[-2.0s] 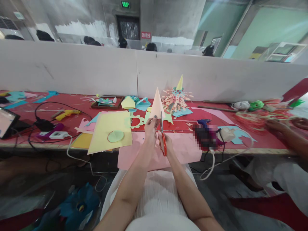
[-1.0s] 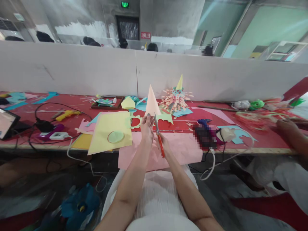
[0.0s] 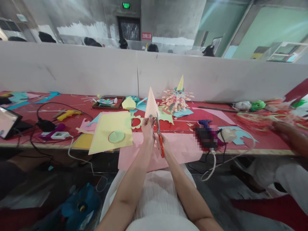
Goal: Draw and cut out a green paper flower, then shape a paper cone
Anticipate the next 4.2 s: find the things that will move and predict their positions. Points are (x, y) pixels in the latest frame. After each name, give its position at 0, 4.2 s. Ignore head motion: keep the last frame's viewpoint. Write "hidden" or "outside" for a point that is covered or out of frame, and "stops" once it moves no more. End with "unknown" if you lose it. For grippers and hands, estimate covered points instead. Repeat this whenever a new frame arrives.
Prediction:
pale pink paper cone: (152, 106) (160, 107)

